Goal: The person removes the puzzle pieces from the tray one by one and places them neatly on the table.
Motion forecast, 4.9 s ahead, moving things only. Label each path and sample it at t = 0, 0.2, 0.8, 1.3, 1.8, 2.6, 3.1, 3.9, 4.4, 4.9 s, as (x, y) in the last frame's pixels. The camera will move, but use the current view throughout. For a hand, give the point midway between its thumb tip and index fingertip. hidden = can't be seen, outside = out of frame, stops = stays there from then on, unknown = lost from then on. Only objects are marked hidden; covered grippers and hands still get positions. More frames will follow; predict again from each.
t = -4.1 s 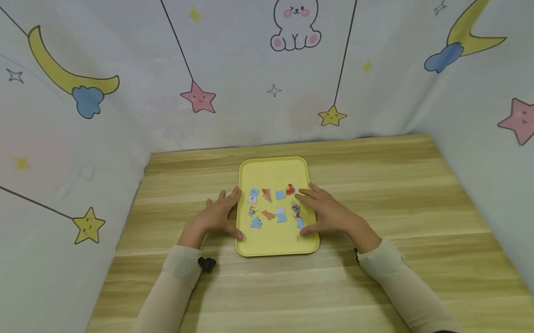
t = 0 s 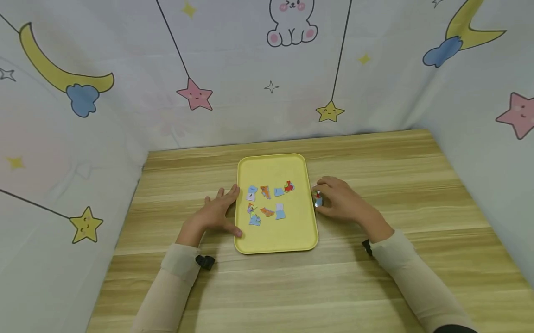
long red and blue cartoon puzzle piece: (318, 197) (322, 196) (335, 193) (341, 192) stops
right hand: (310, 198) (314, 196) (326, 192) (333, 191) (336, 190) (326, 184) (311, 183) (289, 188) (283, 190) (283, 194)

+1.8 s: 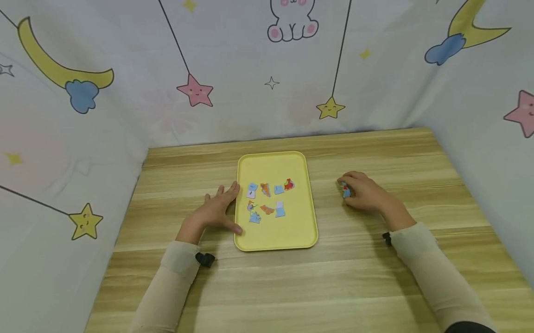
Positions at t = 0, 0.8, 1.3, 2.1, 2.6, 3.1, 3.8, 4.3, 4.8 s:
small red puzzle piece: (289, 184) (289, 184) (289, 184) (289, 184) (289, 184) (289, 188) (290, 191) (290, 195) (291, 196)
right hand: (337, 188) (326, 182) (311, 181) (289, 185) (283, 188) (283, 192) (283, 197) stops

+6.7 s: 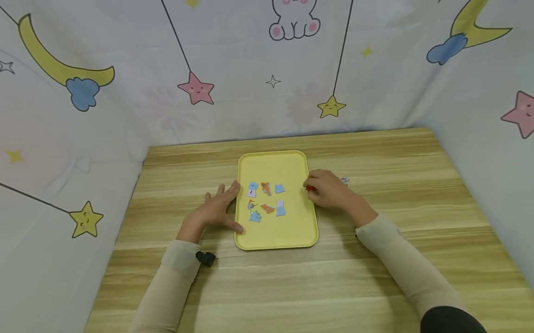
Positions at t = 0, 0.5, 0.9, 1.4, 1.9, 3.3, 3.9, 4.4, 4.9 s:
small red puzzle piece: (310, 189) (323, 185) (333, 185) (342, 184) (351, 184) hidden (363, 186) stops
right hand: (303, 189) (314, 186) (323, 185) (333, 184) (341, 183) (341, 181) (320, 179) (299, 185) (287, 191)

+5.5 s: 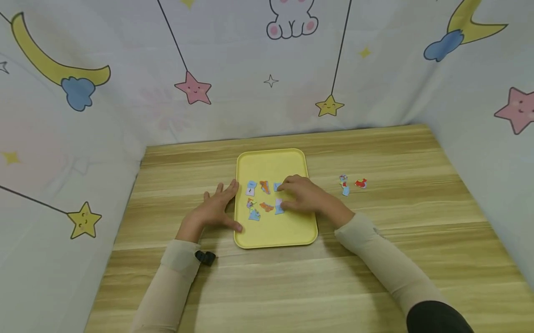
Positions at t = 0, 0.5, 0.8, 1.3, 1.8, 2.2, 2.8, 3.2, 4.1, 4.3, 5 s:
white and blue puzzle piece: (279, 206) (279, 206) (279, 206) (279, 207) (280, 204) (284, 201) (292, 193) (302, 188) (314, 184) (316, 183) (323, 184)
right hand: (275, 198) (270, 208) (270, 208) (269, 208) (269, 204) (274, 201) (283, 191) (292, 187) (305, 182) (305, 181) (312, 181)

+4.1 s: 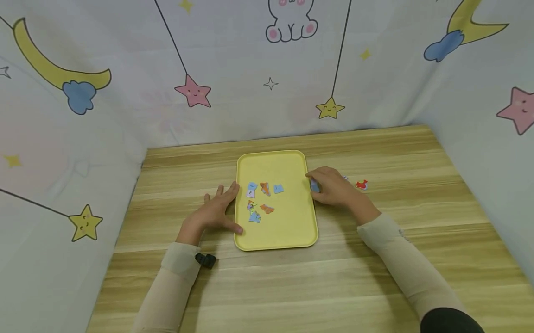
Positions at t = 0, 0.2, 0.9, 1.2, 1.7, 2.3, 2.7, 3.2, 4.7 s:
white and blue puzzle piece: (315, 186) (316, 185) (323, 185) (326, 185) stops
right hand: (305, 183) (306, 183) (312, 183) (315, 182) (315, 182) (303, 181) (293, 183) (282, 185) (275, 191)

